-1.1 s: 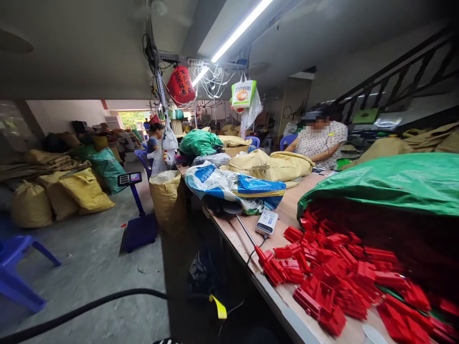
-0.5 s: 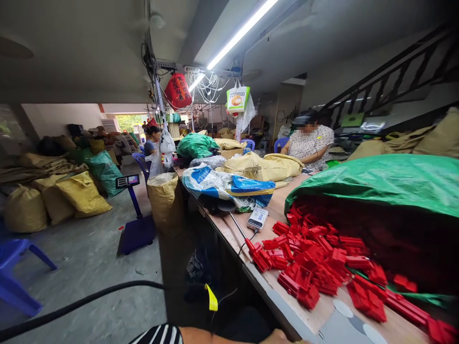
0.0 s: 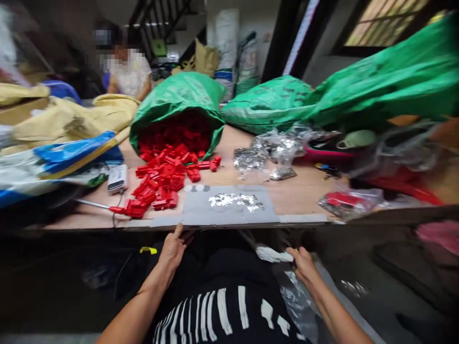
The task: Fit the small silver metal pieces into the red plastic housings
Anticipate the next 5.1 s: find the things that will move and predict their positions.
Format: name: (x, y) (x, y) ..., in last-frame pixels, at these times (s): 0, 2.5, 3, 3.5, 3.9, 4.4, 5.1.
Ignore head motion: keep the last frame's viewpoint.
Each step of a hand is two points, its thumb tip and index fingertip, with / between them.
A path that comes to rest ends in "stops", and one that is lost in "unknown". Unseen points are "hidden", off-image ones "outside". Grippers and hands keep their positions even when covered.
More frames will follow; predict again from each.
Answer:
red plastic housing: (193, 174) (193, 174) (193, 174) (193, 174) (193, 174) (195, 173) (199, 218)
white plastic sack: (296, 287) hidden hidden (270, 269) stops
left hand: (184, 222)/(186, 222) (178, 226)/(182, 223) (186, 231)/(189, 232) (206, 249)/(204, 244) (209, 236)/(208, 229) (206, 238)/(206, 234) (190, 220)/(199, 215)

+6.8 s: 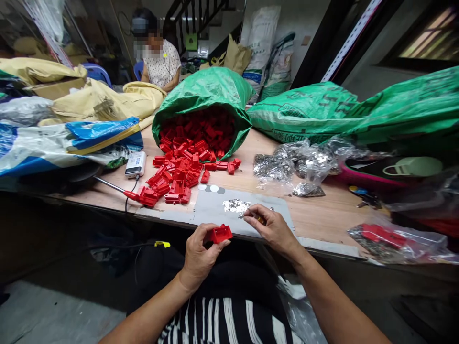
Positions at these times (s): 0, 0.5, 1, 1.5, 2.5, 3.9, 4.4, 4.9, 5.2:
red plastic housing: (221, 234) (219, 235) (221, 236) (223, 241) (214, 231) (216, 235) (214, 229) (209, 219) (211, 218)
small yellow-handled pick tool: (254, 216) (236, 233) (247, 229) (241, 232) (249, 212) (235, 225) (238, 222) (228, 221) (225, 225)
small silver metal piece: (242, 217) (226, 229) (231, 231) hidden hidden hidden hidden hidden hidden
small silver metal piece: hidden hidden hidden hidden (242, 211) (222, 227) hidden hidden hidden
left hand: (226, 241)/(219, 229) (226, 240)/(223, 229) (226, 243)/(224, 230) (229, 249)/(229, 235) (217, 235)/(212, 220) (222, 239)/(222, 225) (220, 234)/(216, 217) (214, 223)/(215, 208) (216, 223)/(218, 210)
right hand: (246, 216)/(246, 217) (231, 232)/(225, 235) (235, 228)/(235, 229) (229, 237)/(236, 235) (246, 213)/(242, 211) (224, 226)/(224, 224) (227, 223)/(226, 222) (227, 222)/(221, 216) (226, 224)/(220, 224)

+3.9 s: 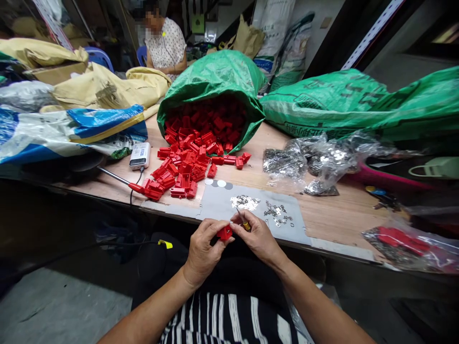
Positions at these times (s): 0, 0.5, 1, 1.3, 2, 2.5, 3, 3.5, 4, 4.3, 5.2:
red plastic housing: (224, 233) (223, 226) (217, 216) (219, 215) (218, 215) (217, 220) (223, 229) (236, 248) (299, 265) hidden hidden
small yellow-handled pick tool: (245, 223) (248, 221) (237, 218) (233, 223) (227, 221) (246, 226) (238, 230) (250, 248) (305, 266) (302, 263) (277, 210)
left hand: (230, 237)/(231, 223) (228, 232)/(224, 214) (222, 220)/(223, 205) (223, 220)/(226, 207) (224, 220)/(224, 209) (221, 215)/(218, 211) (217, 219)/(226, 222) (231, 236)/(233, 240) (230, 245)/(229, 241) (227, 239)/(226, 235) (196, 190)/(191, 181)
right hand: (232, 223)/(232, 221) (236, 221)/(235, 219) (236, 220)/(229, 213) (234, 222)/(228, 221) (231, 224)/(225, 223) (246, 226)/(237, 214) (234, 234)/(223, 221) (240, 254)/(241, 250) (298, 266)/(299, 267) (287, 255)/(286, 261) (271, 210)/(271, 211)

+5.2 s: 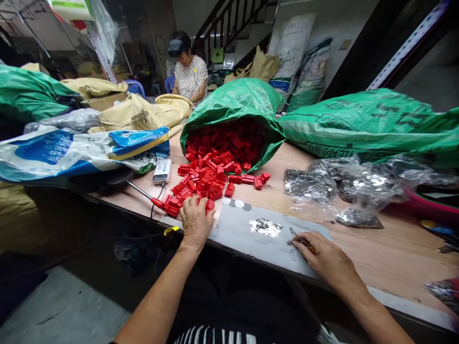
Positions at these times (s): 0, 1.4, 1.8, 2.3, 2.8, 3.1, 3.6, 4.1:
red plastic housing: (208, 205) (242, 260) (245, 264) (243, 267) stops
small yellow-handled pick tool: (303, 241) (272, 253) (268, 259) (265, 263) (265, 259) stops
small silver metal piece: (290, 243) (254, 248) (254, 255) stops
left hand: (212, 210)/(208, 200) (236, 253)/(245, 238) (239, 256)/(252, 246) (240, 256)/(252, 248) (240, 257)/(250, 249) (239, 256)/(248, 248) (240, 258)/(248, 244) (242, 260)/(247, 252)
right hand: (296, 240)/(295, 240) (261, 252)/(259, 252) (261, 260)/(255, 258) (257, 265)/(249, 261) (256, 260)/(247, 255) (257, 259)/(246, 251) (256, 259)/(254, 261) (260, 262)/(258, 262)

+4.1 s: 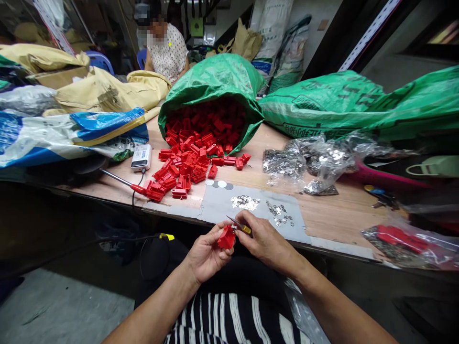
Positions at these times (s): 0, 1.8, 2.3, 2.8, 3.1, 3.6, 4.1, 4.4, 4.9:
red plastic housing: (226, 238) hidden hidden (233, 228) (230, 229) (231, 234) (225, 227) (223, 225) (223, 224)
small yellow-handled pick tool: (242, 226) hidden hidden (250, 223) (249, 224) (249, 225) (271, 213) (262, 207) (259, 206)

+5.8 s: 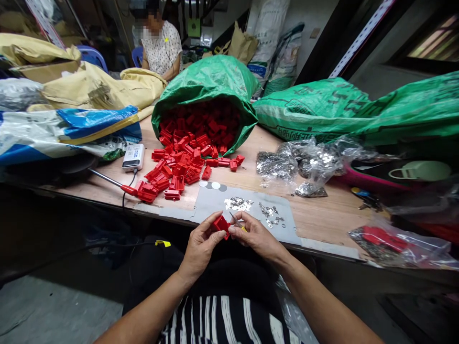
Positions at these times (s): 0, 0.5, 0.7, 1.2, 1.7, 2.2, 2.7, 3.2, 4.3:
red plastic housing: (222, 226) (221, 229) (210, 218) (211, 216) (212, 217) (211, 219) (221, 231) (219, 230) (214, 222)
small yellow-handled pick tool: (240, 226) (238, 230) (234, 220) (226, 223) (220, 222) (231, 218) (236, 232) (234, 229) (224, 226)
left hand: (225, 232)/(222, 212) (226, 236)/(220, 220) (217, 224)/(213, 212) (215, 221)/(218, 208) (216, 222)/(219, 209) (219, 225)/(216, 215) (216, 220)/(219, 224) (216, 219)/(218, 220) (221, 228)/(222, 216)
right hand: (229, 226)/(232, 225) (227, 234)/(231, 231) (232, 222)/(226, 221) (226, 223)/(221, 223) (224, 222)/(220, 225) (231, 221)/(226, 219) (232, 237)/(221, 222) (232, 237)/(223, 222) (227, 227)/(223, 227)

